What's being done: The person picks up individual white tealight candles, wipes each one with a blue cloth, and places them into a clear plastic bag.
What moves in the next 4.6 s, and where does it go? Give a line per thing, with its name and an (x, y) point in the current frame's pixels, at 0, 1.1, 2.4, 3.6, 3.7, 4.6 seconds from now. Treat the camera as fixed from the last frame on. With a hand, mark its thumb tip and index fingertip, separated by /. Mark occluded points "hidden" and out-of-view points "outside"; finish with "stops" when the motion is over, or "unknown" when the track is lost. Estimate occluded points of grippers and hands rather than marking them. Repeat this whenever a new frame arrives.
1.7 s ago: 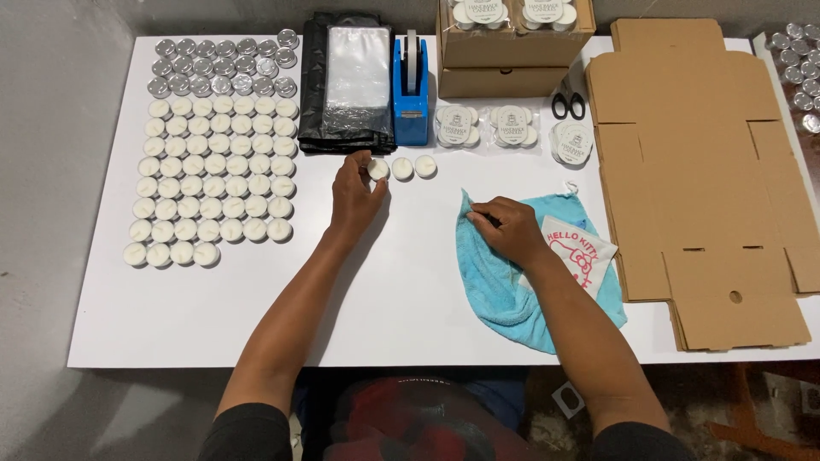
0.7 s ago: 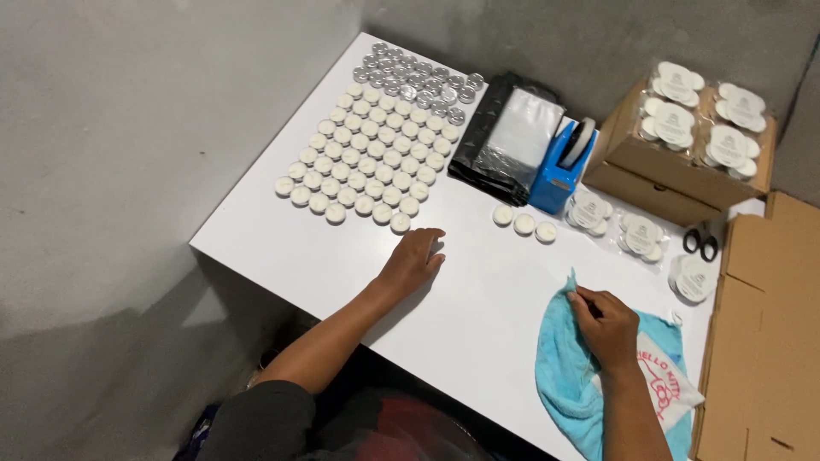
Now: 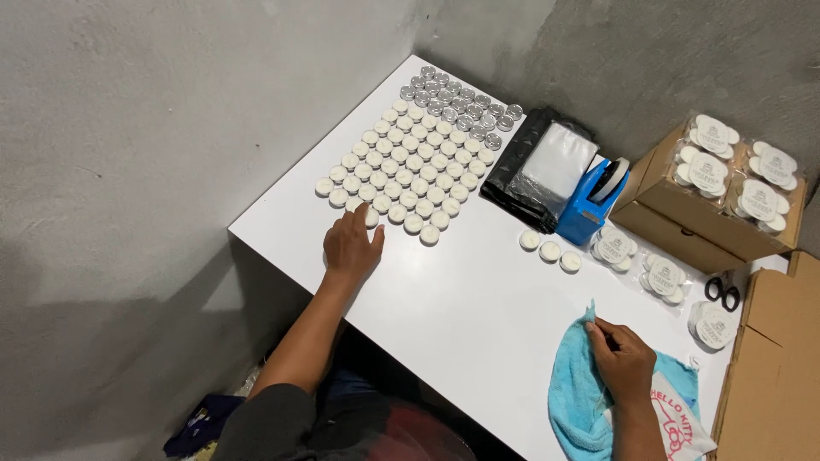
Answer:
white tealight candle: (370, 218) (374, 223) (541, 295) (533, 308) (532, 307) (547, 304)
blue Hello Kitty cloth: (615, 397) (629, 410) (631, 411) (624, 398) stops
left hand: (380, 229)/(364, 206) (380, 232)/(369, 215) (535, 304)/(544, 285) (537, 320)/(545, 310) (535, 319)/(543, 307) (541, 303)/(555, 293)
right hand: (590, 328)/(596, 321) (591, 320)/(594, 319) (572, 316)/(570, 311) (552, 316)/(550, 305) (553, 316)/(552, 304) (560, 314)/(559, 304)

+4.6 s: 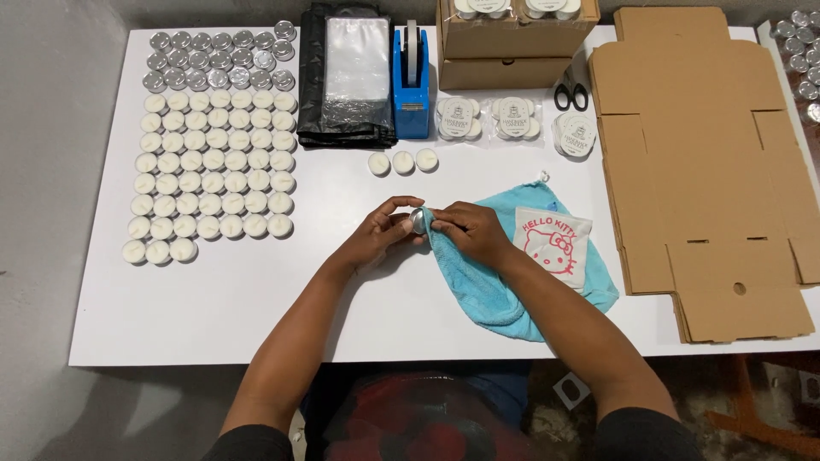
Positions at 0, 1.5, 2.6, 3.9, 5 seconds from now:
white tealight candle: (419, 220) (417, 214) (416, 217) (421, 221) (348, 164)
left hand: (412, 224)/(421, 204) (419, 220)/(417, 199) (415, 219)/(419, 199) (426, 228)/(427, 205) (353, 176)/(337, 148)
right hand: (435, 221)/(429, 212) (432, 222)/(427, 217) (434, 219)/(424, 214) (438, 217)/(428, 211) (462, 208)/(456, 204)

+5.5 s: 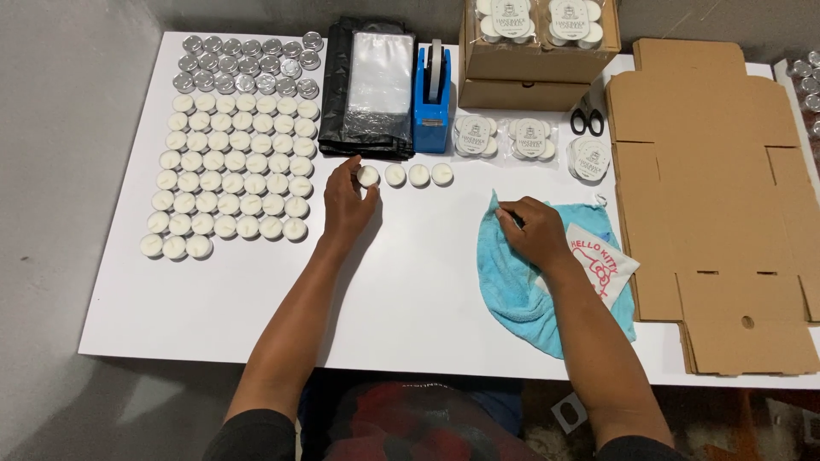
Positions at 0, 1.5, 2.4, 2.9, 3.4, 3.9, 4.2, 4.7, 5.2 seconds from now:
small clear plastic bag: hidden hidden hidden (366, 168) (363, 263) (386, 262) (386, 257) (387, 253) (392, 243)
left hand: (371, 190)/(357, 161) (364, 130)/(363, 126) (353, 129)/(354, 128) (336, 158)/(346, 155) (399, 285)/(401, 266) (386, 246)/(387, 234) (380, 237)/(381, 219) (378, 227)/(376, 221) (383, 214)/(381, 211)
right hand: (500, 210)/(497, 207) (497, 210)/(494, 206) (498, 211)/(494, 207) (498, 211)/(493, 207) (499, 213)/(494, 208) (499, 212)/(495, 205) (490, 219)/(490, 205) (465, 196)/(463, 177) (446, 188)/(446, 165)

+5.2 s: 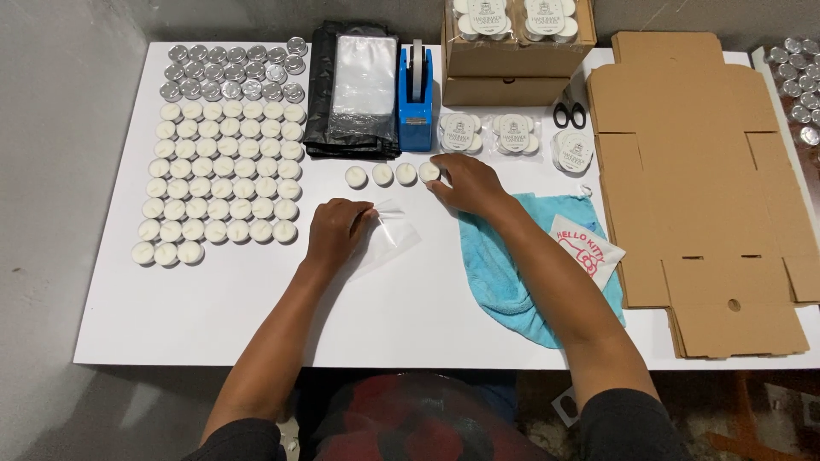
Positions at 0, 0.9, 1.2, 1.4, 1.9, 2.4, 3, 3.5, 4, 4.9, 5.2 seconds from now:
white tealight candle: (429, 172) (422, 219) (416, 224) (415, 226) (409, 238) (382, 235) (381, 234) (407, 237) (408, 242) (377, 249) (374, 250)
white tealight candle: (406, 173) (406, 173) (406, 173) (406, 173) (406, 173) (406, 173) (410, 183) (417, 213) (405, 219) (370, 227) (364, 228)
small clear plastic bag: (383, 239) (390, 234) (394, 234) (393, 234) (390, 234) (362, 234) (360, 234) (388, 236) (387, 239) (354, 248) (349, 255)
left hand: (373, 212)/(371, 209) (383, 210)/(382, 207) (386, 211)/(386, 208) (387, 212)/(389, 209) (384, 212)/(384, 209) (355, 212)/(354, 208) (353, 213)/(354, 210) (381, 214)/(383, 211) (385, 217)/(386, 213) (350, 226)/(353, 223) (342, 231)/(345, 227)
right hand: (434, 184)/(434, 162) (426, 231)/(425, 210) (422, 236)/(419, 215) (423, 236)/(417, 212) (432, 234)/(412, 196) (433, 195)/(430, 174) (416, 198)/(416, 174) (424, 227)/(420, 203) (423, 227)/(412, 195) (393, 191)/(393, 165) (384, 189)/(387, 164)

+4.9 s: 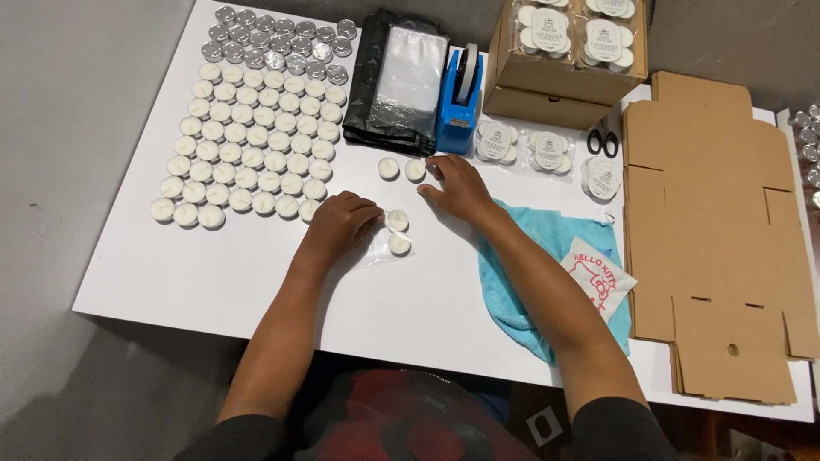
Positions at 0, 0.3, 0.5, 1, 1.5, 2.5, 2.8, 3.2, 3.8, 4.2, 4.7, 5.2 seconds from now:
white tealight candle: (415, 169) (417, 171) (434, 183) (465, 208) (451, 218) (427, 234) (415, 242) (382, 251) (367, 255) (398, 247) (438, 245) (436, 242)
white tealight candle: (388, 168) (388, 168) (388, 168) (388, 168) (388, 168) (388, 168) (388, 168) (388, 168) (388, 171) (438, 209) (446, 224) (440, 220)
white tealight candle: (398, 243) (396, 244) (394, 242) (405, 242) (428, 227) (407, 237) (394, 244) (359, 255) (346, 262) (376, 250) (419, 242) (416, 238)
white tealight candle: (397, 220) (391, 221) (390, 220) (402, 220) (425, 206) (416, 215) (405, 221) (369, 230) (353, 237) (386, 227) (429, 222) (422, 216)
small clear plastic bag: (379, 239) (374, 245) (373, 242) (385, 240) (408, 224) (395, 231) (379, 237) (347, 252) (333, 258) (363, 246) (410, 232) (416, 230)
left hand: (379, 217)/(381, 214) (371, 220)/(374, 217) (369, 221)/(372, 217) (386, 217)/(384, 214) (409, 201)/(408, 197) (390, 250)/(388, 223) (380, 261)/(378, 230) (348, 274)/(341, 245) (335, 280)/(326, 251) (362, 268)/(357, 239) (402, 252)/(406, 222) (411, 254)/(413, 211)
right hand: (425, 189)/(428, 164) (416, 185)/(422, 161) (434, 198)/(439, 173) (464, 222)/(467, 197) (453, 231)/(453, 207) (443, 238)/(436, 213) (433, 238)/(426, 217) (425, 197)/(426, 175) (389, 184)/(389, 160) (440, 221)/(441, 196) (454, 237)/(450, 212) (453, 249)/(456, 212)

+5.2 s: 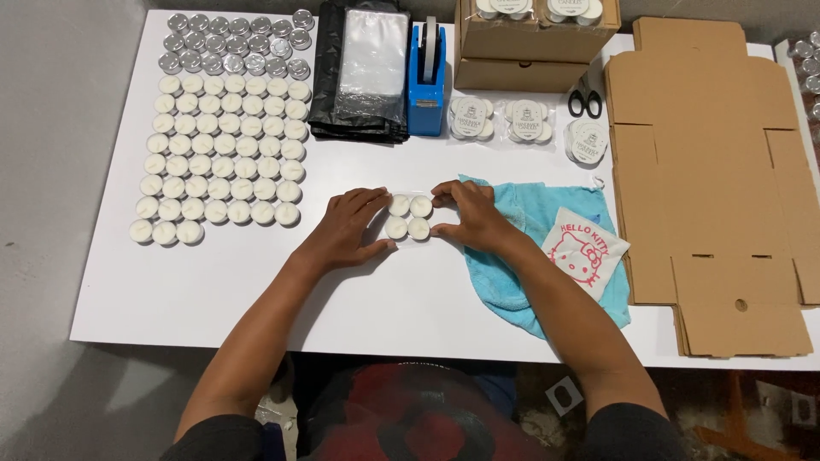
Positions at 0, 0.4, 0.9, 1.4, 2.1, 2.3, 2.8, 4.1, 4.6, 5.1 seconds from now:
white tealight candle: (418, 229) (410, 232) (407, 230) (402, 232) (402, 234) (401, 234) (389, 226) (402, 242) stops
white tealight candle: (420, 206) (414, 211) (409, 208) (404, 209) (402, 212) (401, 212) (383, 204) (402, 219) stops
white tealight candle: (396, 228) (387, 227) (384, 228) (379, 232) (381, 235) (382, 235) (372, 234) (378, 242) stops
white tealight candle: (398, 205) (396, 208) (391, 207) (382, 209) (385, 214) hidden hidden (381, 218) stops
left hand: (392, 245)/(390, 200) (400, 242)/(398, 198) (398, 245)/(394, 197) (394, 245)/(384, 196) (406, 247)/(397, 197) (408, 248)/(401, 200) (397, 237)/(377, 194) (366, 192)/(357, 182) stops
right hand: (435, 234)/(434, 196) (425, 227)/(428, 195) (424, 231)/(427, 213) (423, 233)/(424, 213) (417, 231)/(418, 214) (416, 233)/(418, 214) (468, 195)/(469, 193) (583, 145)/(609, 134) (586, 140)/(615, 126) (587, 137)/(615, 125)

